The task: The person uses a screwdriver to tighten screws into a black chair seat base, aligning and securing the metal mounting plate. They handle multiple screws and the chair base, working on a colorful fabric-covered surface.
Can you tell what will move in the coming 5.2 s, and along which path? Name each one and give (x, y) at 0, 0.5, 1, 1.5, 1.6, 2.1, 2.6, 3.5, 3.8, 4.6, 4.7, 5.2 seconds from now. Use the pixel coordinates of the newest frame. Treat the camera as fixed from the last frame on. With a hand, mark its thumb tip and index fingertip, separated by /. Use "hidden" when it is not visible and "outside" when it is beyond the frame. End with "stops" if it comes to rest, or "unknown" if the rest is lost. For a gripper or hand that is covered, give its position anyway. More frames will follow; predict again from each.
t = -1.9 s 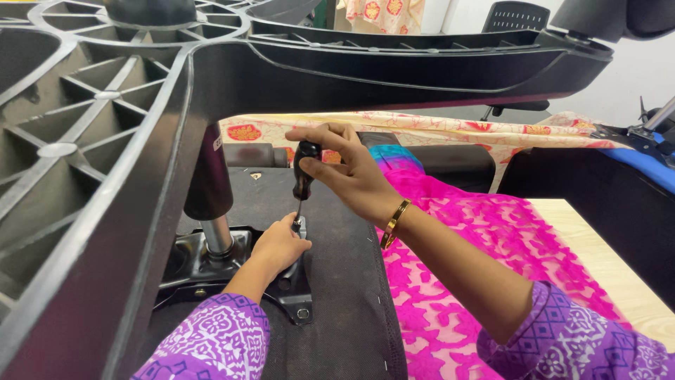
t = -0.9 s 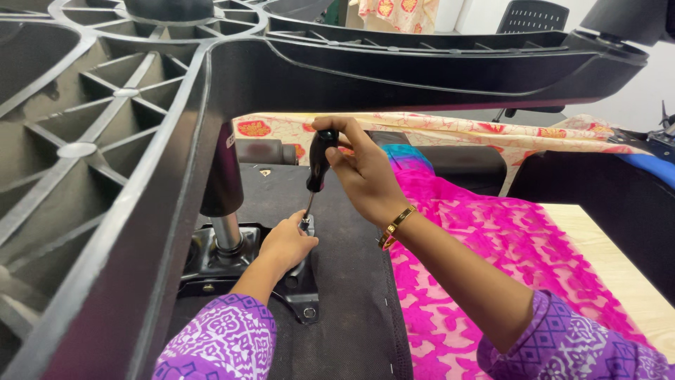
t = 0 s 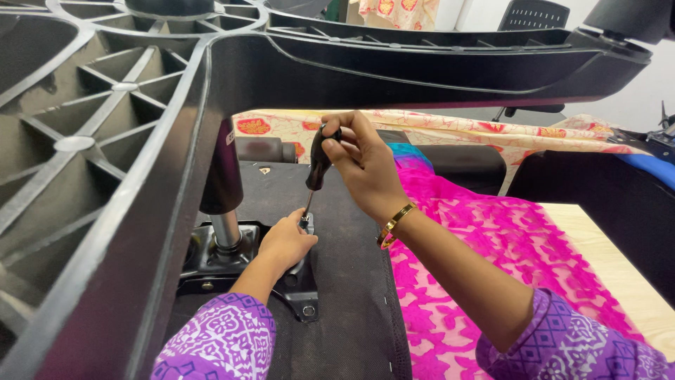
right hand: (321, 140)/(322, 130) (324, 143)/(317, 126) (313, 156)/(333, 158) (320, 147)/(317, 136) (322, 148)/(317, 140) (335, 140)/(321, 126) (315, 158)/(318, 144) (331, 136)/(315, 126) (335, 142)/(337, 139) (329, 141)/(331, 119) (332, 142)/(331, 125) (328, 150)/(337, 141)

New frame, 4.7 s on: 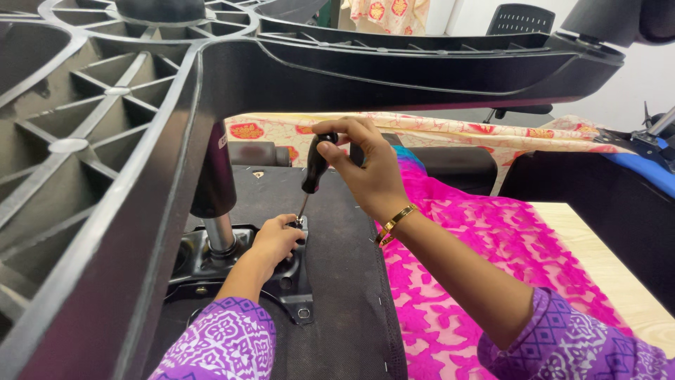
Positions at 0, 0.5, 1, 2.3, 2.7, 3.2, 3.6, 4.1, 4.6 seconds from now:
black-handled screwdriver: (312, 177) (313, 182) (306, 181) (311, 177) (309, 180) (307, 182) (308, 184) (311, 182) (338, 186)
right hand: (322, 149)/(320, 133) (318, 158)/(327, 148) (315, 161)/(305, 137) (322, 153)/(316, 127) (316, 156)/(309, 129) (310, 158)/(312, 151) (311, 165)/(315, 157) (320, 159)/(313, 140) (350, 175)/(367, 148)

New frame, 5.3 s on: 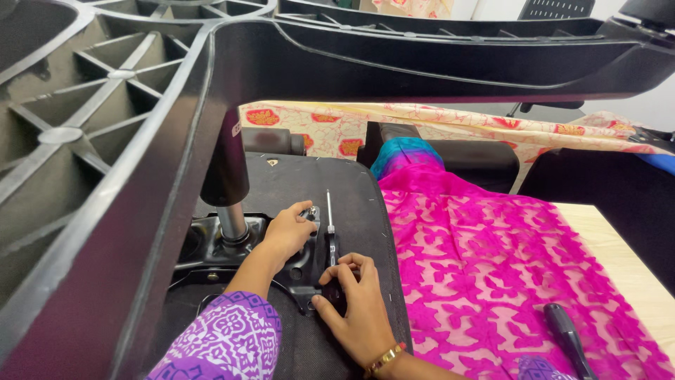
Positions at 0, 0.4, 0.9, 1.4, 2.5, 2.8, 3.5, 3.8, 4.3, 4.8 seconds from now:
left hand: (313, 228)/(308, 203) (307, 218)/(310, 206) (305, 211)/(310, 209) (313, 207)/(302, 207) (306, 207)/(308, 205) (313, 206)/(304, 203) (313, 205)/(302, 207) (319, 209)/(312, 203) (315, 203)/(303, 205) (312, 210)/(309, 209)
right hand: (315, 301)/(328, 283) (312, 304)/(320, 280) (311, 304)/(319, 280) (309, 303)/(320, 277) (312, 302)/(324, 272) (313, 303)/(326, 269) (314, 303)/(327, 270) (314, 303)/(324, 277) (315, 302)/(326, 271) (313, 304)/(324, 280)

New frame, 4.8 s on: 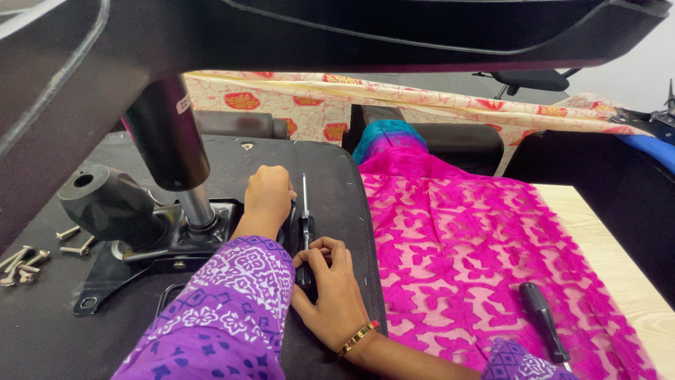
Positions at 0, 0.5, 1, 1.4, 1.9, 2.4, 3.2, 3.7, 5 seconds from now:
left hand: (291, 194)/(288, 193) (296, 184)/(280, 189) (293, 188)/(279, 188) (289, 185)/(280, 182) (290, 183)/(276, 190) (291, 189)/(283, 188) (279, 187)/(286, 185) (289, 230)/(279, 221) (324, 267)/(304, 242)
right hand: (288, 290)/(300, 265) (288, 289)/(299, 262) (286, 288)/(299, 261) (289, 289)/(298, 263) (287, 288)/(299, 257) (289, 289)/(298, 263) (291, 287)/(299, 263) (305, 257)/(308, 246) (291, 192)/(288, 190)

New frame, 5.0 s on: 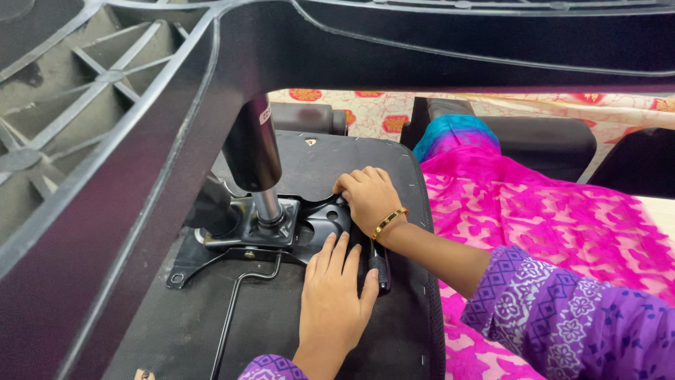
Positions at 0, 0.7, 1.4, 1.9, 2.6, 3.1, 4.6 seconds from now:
right hand: (343, 192)/(340, 190) (347, 194)/(342, 187) (352, 198)/(335, 188) (343, 195)/(337, 180) (342, 195)/(338, 179) (341, 198)/(339, 182) (341, 194)/(336, 164)

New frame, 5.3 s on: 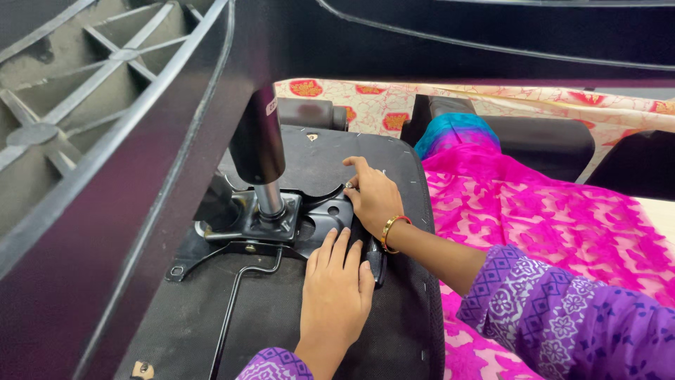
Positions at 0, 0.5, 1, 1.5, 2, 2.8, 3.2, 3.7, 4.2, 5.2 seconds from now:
right hand: (347, 190)/(347, 163) (343, 196)/(347, 176) (356, 190)/(335, 176) (348, 190)/(339, 170) (347, 189)/(338, 168) (346, 190)/(344, 168) (356, 189)/(339, 165) (344, 190)/(344, 174) (351, 195)/(330, 184) (329, 214)/(328, 194)

